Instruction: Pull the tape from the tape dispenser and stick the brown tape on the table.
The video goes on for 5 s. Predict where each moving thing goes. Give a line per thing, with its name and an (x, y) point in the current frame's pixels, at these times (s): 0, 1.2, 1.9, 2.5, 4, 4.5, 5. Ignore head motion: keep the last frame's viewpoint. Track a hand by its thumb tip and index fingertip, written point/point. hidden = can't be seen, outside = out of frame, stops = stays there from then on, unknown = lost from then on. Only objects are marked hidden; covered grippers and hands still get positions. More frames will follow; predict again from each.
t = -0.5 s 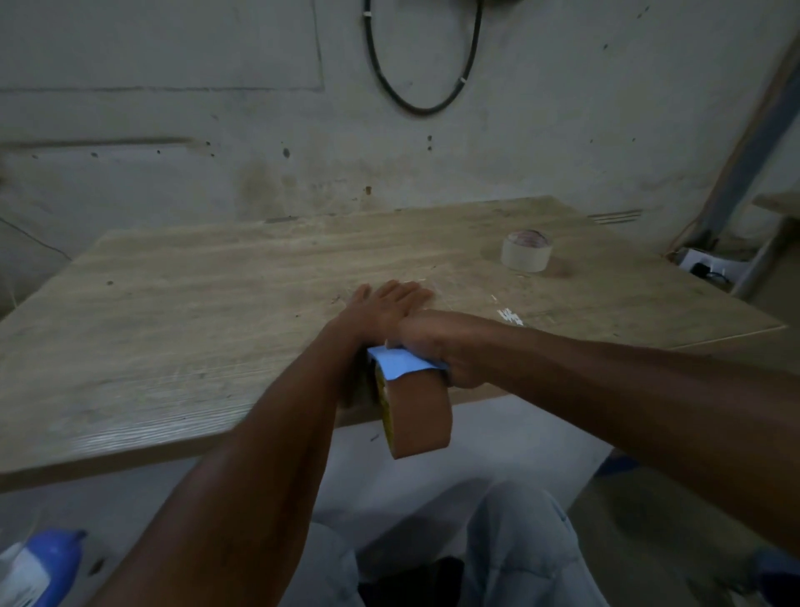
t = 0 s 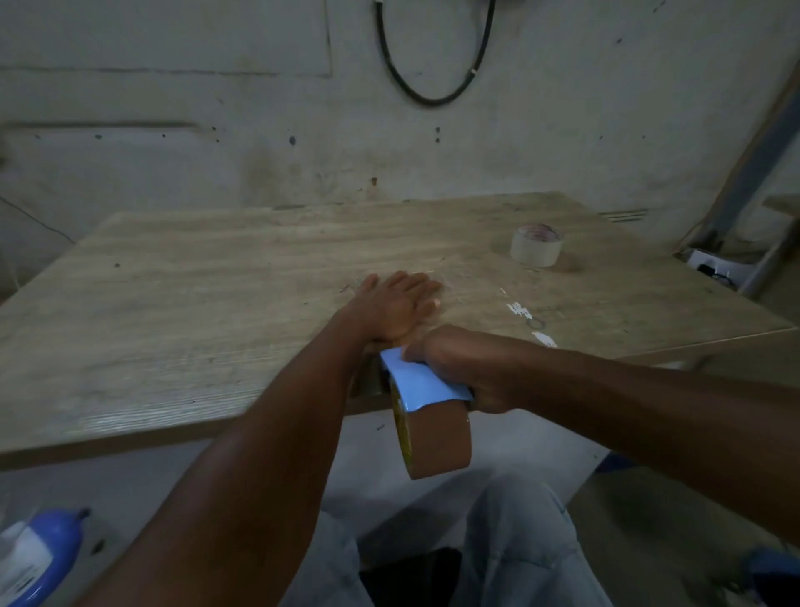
blue tape dispenser with brown tape roll: (428, 405) (435, 438) (434, 456) (440, 464) (444, 523) (481, 477) (468, 282)
left hand: (434, 301)/(437, 279) (446, 316)/(435, 293) (455, 328)/(439, 297) (454, 327)/(440, 296) (465, 337)/(450, 302) (441, 311)/(415, 282) (369, 287)/(347, 272)
right hand: (411, 342)/(420, 343) (406, 376)/(434, 365) (417, 413)/(409, 415) (407, 385)/(403, 417) (408, 443)/(408, 475) (447, 427)/(442, 430) (455, 256)/(452, 259)

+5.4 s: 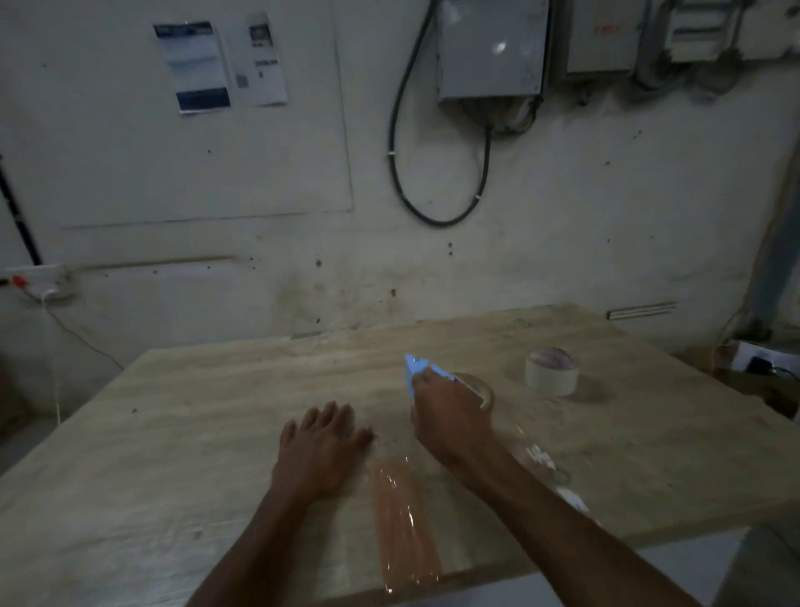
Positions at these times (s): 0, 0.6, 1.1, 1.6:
right hand: (430, 410)/(421, 399) (430, 438)/(439, 408) (434, 434)/(441, 401) (432, 433)/(439, 400)

